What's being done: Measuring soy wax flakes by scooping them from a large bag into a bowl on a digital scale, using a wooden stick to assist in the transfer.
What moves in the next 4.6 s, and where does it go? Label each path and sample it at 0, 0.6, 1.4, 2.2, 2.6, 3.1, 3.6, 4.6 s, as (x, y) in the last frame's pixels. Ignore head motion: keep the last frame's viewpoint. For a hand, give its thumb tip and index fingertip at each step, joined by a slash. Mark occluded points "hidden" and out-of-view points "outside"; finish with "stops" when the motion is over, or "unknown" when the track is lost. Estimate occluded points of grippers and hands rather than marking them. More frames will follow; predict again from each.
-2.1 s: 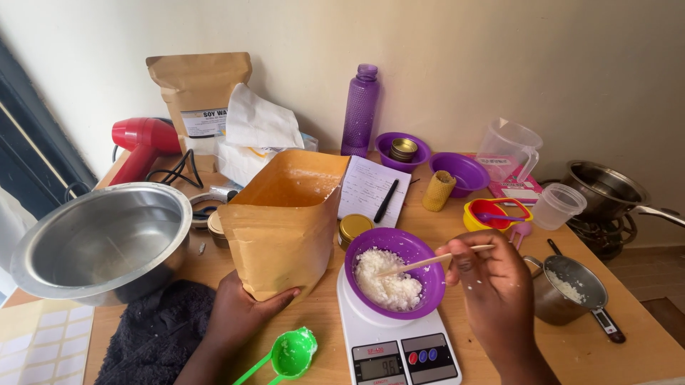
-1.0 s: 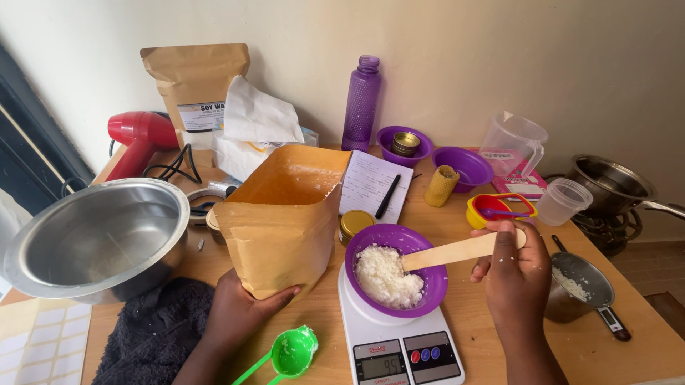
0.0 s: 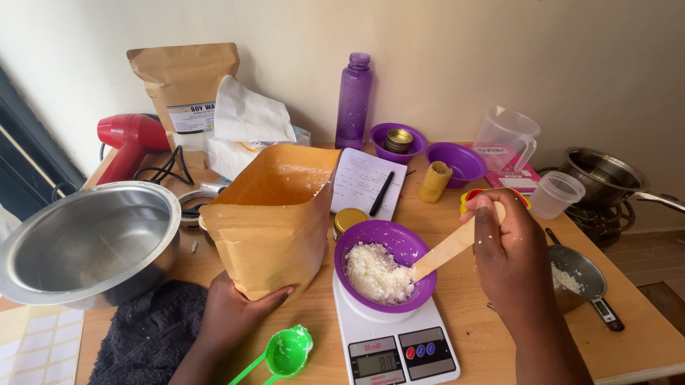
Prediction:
flat wooden stick: (456, 243) (471, 245) (465, 264) (454, 271) (460, 270) (465, 272) (468, 275) (490, 196)
right hand: (485, 202)/(470, 210) (522, 218)/(505, 223) (516, 244)/(502, 247) (498, 260)/(493, 261) (506, 257)/(499, 261) (512, 261)/(506, 263) (513, 262)/(508, 265) (557, 173)/(548, 177)

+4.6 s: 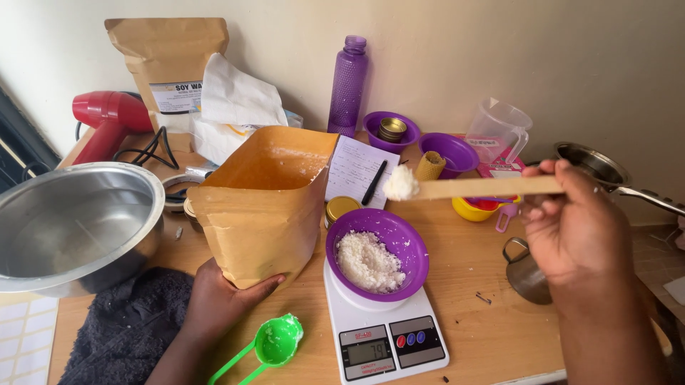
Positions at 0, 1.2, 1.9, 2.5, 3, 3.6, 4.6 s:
flat wooden stick: (487, 187) (390, 120) (374, 152) (362, 221) (377, 234) (401, 248) (429, 264)
right hand: (556, 165)/(547, 169) (465, 72)/(454, 87) (432, 143)/(409, 151) (417, 267)/(394, 257) (444, 293)/(421, 281) (487, 324)/(454, 308) (537, 350)/(499, 332)

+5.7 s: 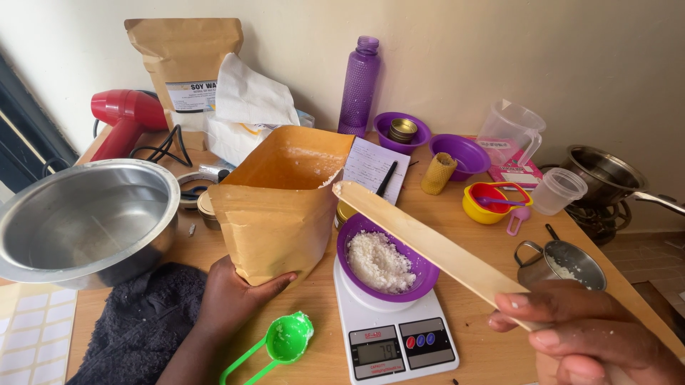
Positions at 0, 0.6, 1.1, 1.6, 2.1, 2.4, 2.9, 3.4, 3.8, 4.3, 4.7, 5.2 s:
flat wooden stick: (458, 265) (434, 202) (417, 187) (426, 200) (450, 209) (457, 213) (464, 212) (489, 207) (491, 233) (462, 267) (451, 257) (440, 253)
right hand: (589, 359)/(545, 340) (555, 243)/(511, 207) (519, 193)/(499, 178) (528, 211)/(511, 219) (557, 218)/(539, 229) (566, 220)/(548, 231) (579, 220)/(559, 233) (619, 228)/(587, 232) (576, 250)/(551, 233) (526, 256)/(502, 252) (491, 250)/(473, 249) (481, 247)/(469, 245)

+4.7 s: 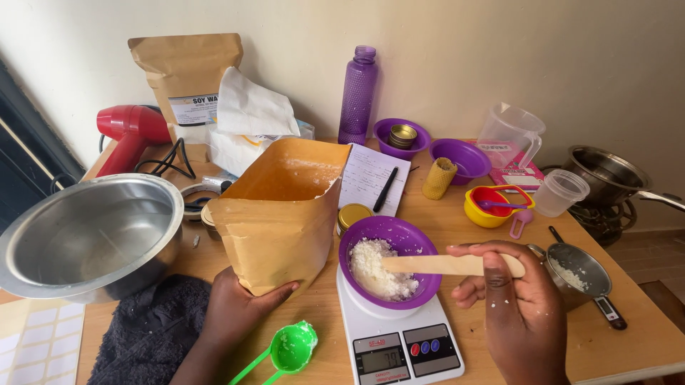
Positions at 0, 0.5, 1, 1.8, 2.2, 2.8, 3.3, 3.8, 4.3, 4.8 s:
flat wooden stick: (453, 265) (442, 262) (452, 270) (458, 274) (466, 281) (480, 270) (473, 253) (471, 258) (460, 271) (455, 274)
right hand: (492, 257)/(475, 257) (483, 255)/(471, 252) (480, 247)/(472, 256) (487, 260)/(486, 277) (495, 266)/(494, 279) (513, 273)/(512, 266) (519, 248)/(508, 219) (529, 253)/(518, 234) (512, 269)/(505, 256) (507, 275)/(504, 265)

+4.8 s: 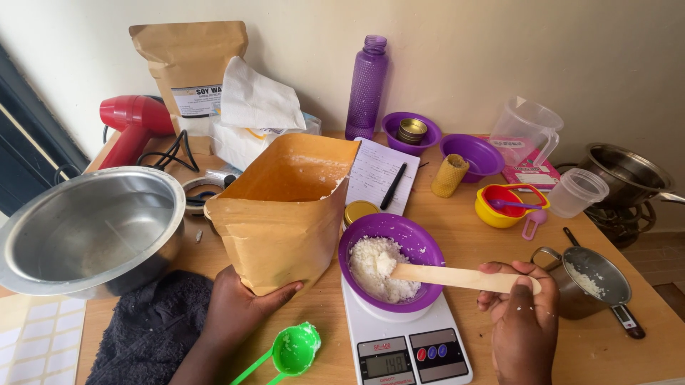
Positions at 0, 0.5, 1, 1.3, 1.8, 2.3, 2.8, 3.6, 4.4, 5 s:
flat wooden stick: (466, 278) (468, 279) (499, 265) (536, 233) (530, 147) (440, 137) (439, 166) (433, 222) (489, 239) (431, 265)
right hand: (522, 281)/(518, 270) (525, 282)/(522, 273) (568, 268)/(563, 257) (625, 230)/(622, 220) (646, 137)/(640, 119) (547, 108)/(532, 94) (545, 172)/(525, 133) (521, 270)/(521, 227) (593, 250)/(578, 247) (424, 270)/(435, 260)

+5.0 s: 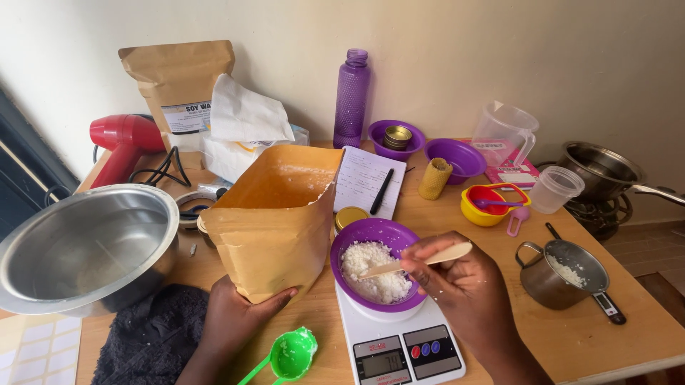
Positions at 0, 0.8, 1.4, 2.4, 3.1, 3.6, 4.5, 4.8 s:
flat wooden stick: (415, 261) (425, 239) (411, 226) (450, 238) (422, 261) (456, 240) (441, 240) (474, 249)
right hand: (409, 265)/(419, 255) (431, 233)/(428, 217) (428, 213)/(426, 200) (466, 228)/(461, 218) (443, 248)/(434, 234) (469, 236)/(460, 224) (460, 234)/(458, 223) (501, 247)/(488, 236)

